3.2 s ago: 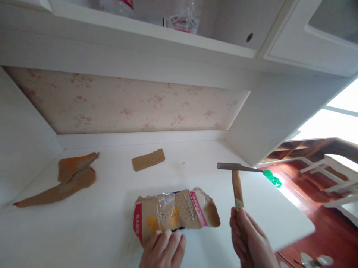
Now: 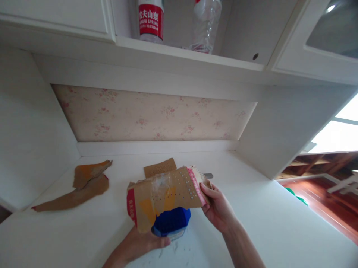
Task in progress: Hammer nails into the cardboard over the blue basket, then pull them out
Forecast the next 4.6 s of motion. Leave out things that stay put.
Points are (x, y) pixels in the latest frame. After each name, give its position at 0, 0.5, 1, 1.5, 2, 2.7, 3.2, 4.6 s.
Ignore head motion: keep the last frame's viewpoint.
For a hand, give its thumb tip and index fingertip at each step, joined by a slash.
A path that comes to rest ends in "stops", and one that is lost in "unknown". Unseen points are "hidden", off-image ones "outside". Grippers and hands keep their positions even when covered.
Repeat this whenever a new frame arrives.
perforated cardboard with red stripes: (167, 194) (164, 170) (160, 174) (154, 173) stops
left hand: (168, 241)/(166, 210) (163, 245)/(160, 200) (165, 180)/(163, 183) (158, 177)/(160, 175) (161, 177)/(162, 176) (161, 177)/(161, 176) (160, 178)/(162, 177) (161, 180)/(163, 179)
right hand: (199, 183)/(199, 182) (184, 169)/(181, 167) (178, 173)/(177, 172) (173, 177)/(171, 178) (173, 177)/(170, 179) stops

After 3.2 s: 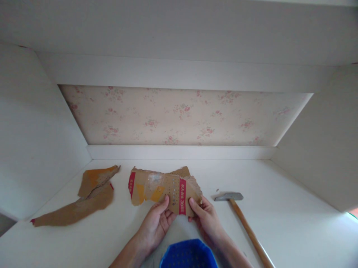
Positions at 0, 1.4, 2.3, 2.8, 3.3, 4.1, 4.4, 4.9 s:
small metal nail: hidden (174, 202) (174, 202) (181, 204) stops
left hand: (170, 197)/(173, 195) (171, 199)/(174, 197) (173, 198)/(176, 197) (179, 204)/(180, 222) (182, 206)/(182, 222) (181, 206)/(178, 225) (181, 206)/(177, 225) (180, 205)/(180, 219)
right hand: (190, 199)/(187, 201) (189, 200)/(187, 203) (190, 199)/(190, 195) (181, 210)/(181, 205) (181, 208)/(183, 211) (181, 206)/(183, 213) stops

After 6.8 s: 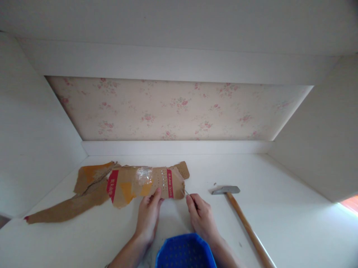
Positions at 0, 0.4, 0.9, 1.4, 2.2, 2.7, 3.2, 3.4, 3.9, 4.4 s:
perforated cardboard with red stripes: (145, 184) (145, 184) (145, 183) (148, 184) (157, 190) (152, 186) (161, 187) (161, 187) (159, 184) (163, 187)
small metal nail: (186, 192) (186, 193) (182, 202) hidden hidden hidden hidden hidden hidden hidden
left hand: (162, 189)/(163, 195) (161, 187)/(158, 193) (160, 187)/(158, 191) (164, 189)/(165, 192) (164, 189)/(172, 184) (162, 188)/(169, 181) (169, 193)/(175, 192) (167, 190)/(175, 189) (164, 191)/(173, 190) (163, 187)/(177, 188)
right hand: (188, 196)/(186, 206) (189, 196)/(186, 205) (185, 198)/(187, 203) (187, 200)/(183, 207) (188, 195)/(189, 186) (183, 200)/(182, 194) (185, 201)/(181, 202) (185, 202)/(183, 209) (185, 205)/(180, 209) (183, 208)/(180, 213)

